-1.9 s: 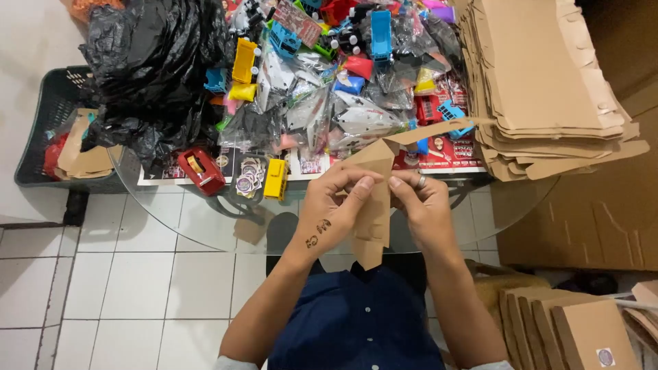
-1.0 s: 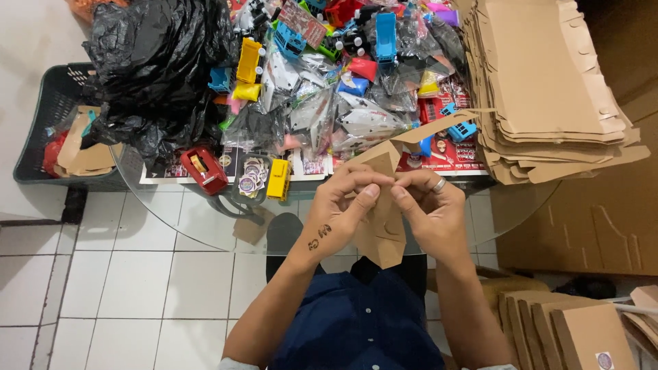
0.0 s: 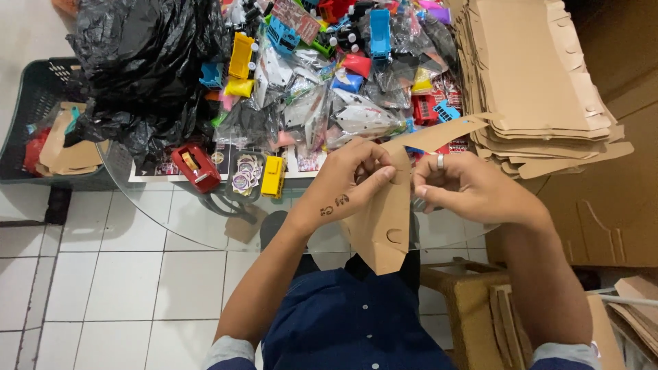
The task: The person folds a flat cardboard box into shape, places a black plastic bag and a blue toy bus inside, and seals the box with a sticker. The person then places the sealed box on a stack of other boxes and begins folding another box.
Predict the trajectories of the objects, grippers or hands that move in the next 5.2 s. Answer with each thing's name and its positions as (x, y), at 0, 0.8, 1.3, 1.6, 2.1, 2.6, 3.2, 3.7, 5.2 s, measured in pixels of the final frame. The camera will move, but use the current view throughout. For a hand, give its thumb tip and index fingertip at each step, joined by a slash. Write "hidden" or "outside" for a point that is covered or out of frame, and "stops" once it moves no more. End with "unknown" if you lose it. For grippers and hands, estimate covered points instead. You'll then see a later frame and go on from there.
left hand: (391, 169)/(390, 164) (396, 167)/(393, 165) (398, 167)/(395, 166) (397, 167)/(394, 166) (396, 168)/(394, 166) (405, 190)/(392, 174) (405, 190)/(404, 186) (404, 182)/(403, 180) (407, 176)/(398, 178)
right hand: (414, 193)/(417, 197) (416, 191)/(415, 194) (413, 193)/(417, 196) (413, 190)/(418, 191) (411, 194)/(417, 191) (409, 203)/(414, 202) (426, 199)/(421, 194) (411, 195)/(421, 186) (413, 179)/(408, 181)

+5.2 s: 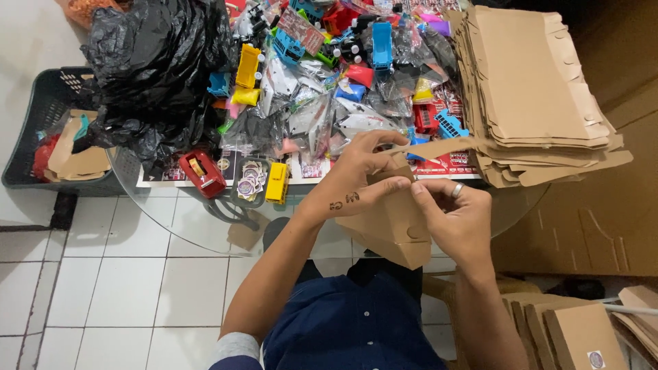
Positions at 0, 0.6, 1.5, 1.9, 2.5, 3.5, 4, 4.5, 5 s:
brown folding cardboard box: (396, 206) (369, 199) (386, 170) (395, 169) (396, 173) (395, 168) (393, 172) (390, 177) (392, 182)
left hand: (408, 181)/(399, 183) (364, 154)/(370, 171) (330, 161)/(330, 167) (349, 171)/(348, 167) (350, 167)/(356, 163) (362, 156)/(364, 153) (367, 159)/(367, 154) (371, 169)/(369, 162) (370, 171)/(366, 152)
right hand: (414, 185)/(409, 187) (377, 185)/(372, 182) (367, 158)/(366, 173) (369, 160)/(367, 167) (366, 163)/(358, 171) (377, 157)/(361, 161) (370, 156)/(360, 155) (387, 167)/(364, 149) (391, 174)/(373, 147)

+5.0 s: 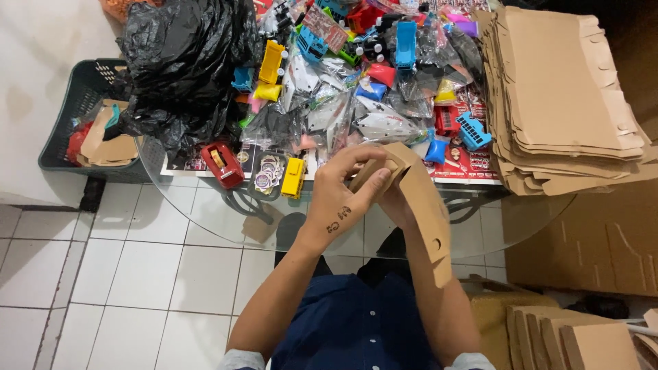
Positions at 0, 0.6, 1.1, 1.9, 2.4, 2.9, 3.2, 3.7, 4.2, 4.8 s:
brown folding cardboard box: (411, 183) (392, 176) (416, 168) (380, 162) (386, 156) stops
left hand: (390, 170)/(387, 151) (375, 164)/(369, 134) (373, 183)/(388, 144) (339, 148)/(340, 141) (362, 165)/(344, 131) (431, 229)/(427, 226) (423, 220)/(414, 221) (427, 209)/(424, 214) (427, 206)/(426, 212) (424, 204)/(422, 206)
right hand: (410, 175)/(394, 147) (421, 163)/(394, 156) (375, 166)/(377, 183) (424, 185)/(426, 181) (436, 204)/(439, 204) (437, 204)/(432, 211) (438, 203)/(433, 210) (436, 203)/(434, 207) stops

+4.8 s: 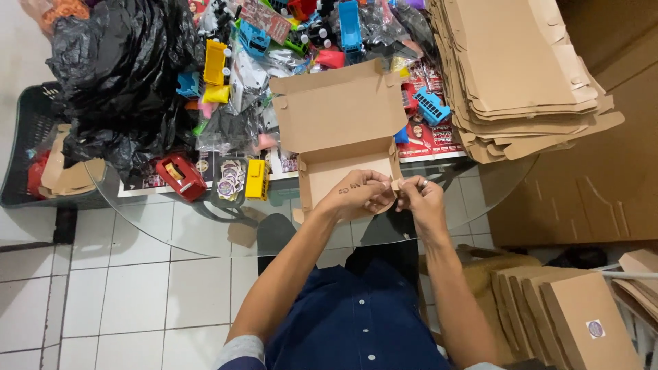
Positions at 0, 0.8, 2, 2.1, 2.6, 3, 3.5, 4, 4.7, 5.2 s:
left hand: (390, 186)/(390, 188) (397, 192)/(398, 191) (321, 207)/(309, 202) (320, 208)/(312, 205) (309, 201)/(309, 195) (321, 200)/(314, 188) (324, 201)/(315, 188) (319, 203)/(312, 187) (325, 199)/(313, 185) (325, 200)/(315, 189)
right hand: (398, 182)/(397, 189) (403, 187)/(401, 188) (370, 204)/(384, 197) (327, 243)/(350, 238) (320, 217)/(327, 217) (335, 198)/(333, 204) (333, 197)/(331, 204) (333, 197)/(329, 203) (329, 196)/(323, 198) (328, 200)/(325, 203)

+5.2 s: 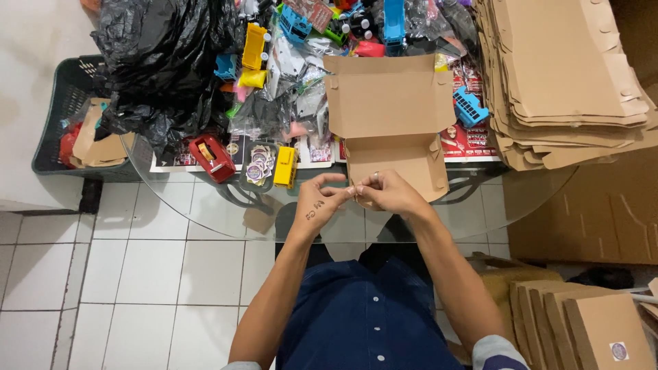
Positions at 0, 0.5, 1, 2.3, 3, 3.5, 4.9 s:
brown folding cardboard box: (392, 135) (393, 135) (386, 149) (379, 156) stops
left hand: (357, 191)/(346, 179) (347, 193)/(353, 186) (340, 162)/(323, 154) (322, 149)/(325, 141) (323, 147)/(327, 139) (317, 152)/(323, 148) (321, 150)/(326, 143)
right hand: (357, 192)/(353, 195) (345, 201)/(352, 195) (342, 211)/(347, 214) (459, 123)/(456, 112) (440, 123)/(477, 101) (465, 112)/(458, 109) (526, 212)/(505, 196)

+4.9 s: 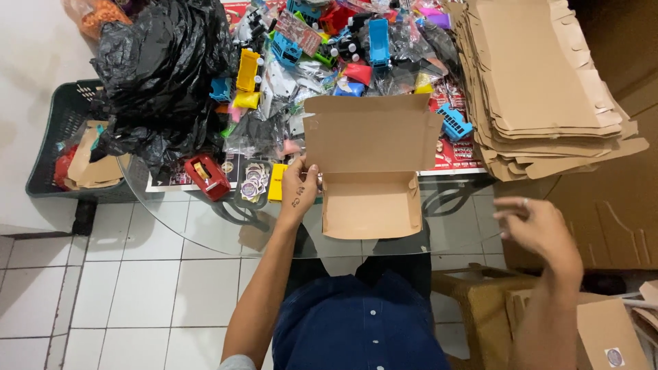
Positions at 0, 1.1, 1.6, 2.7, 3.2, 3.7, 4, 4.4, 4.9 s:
brown folding cardboard box: (370, 170) (368, 177) (357, 181) hidden hidden (398, 150) (353, 180) stops
left hand: (314, 165)/(319, 159) (315, 164)/(300, 147) (430, 153)/(422, 175) (86, 238)/(87, 236) (26, 348)/outside (205, 223)/(192, 202) (410, 186)/(414, 188) (432, 156)/(424, 160) (422, 163)/(418, 165)
right hand: (513, 219)/(493, 205) (432, 133)/(427, 123) (429, 148)/(425, 140) unknown

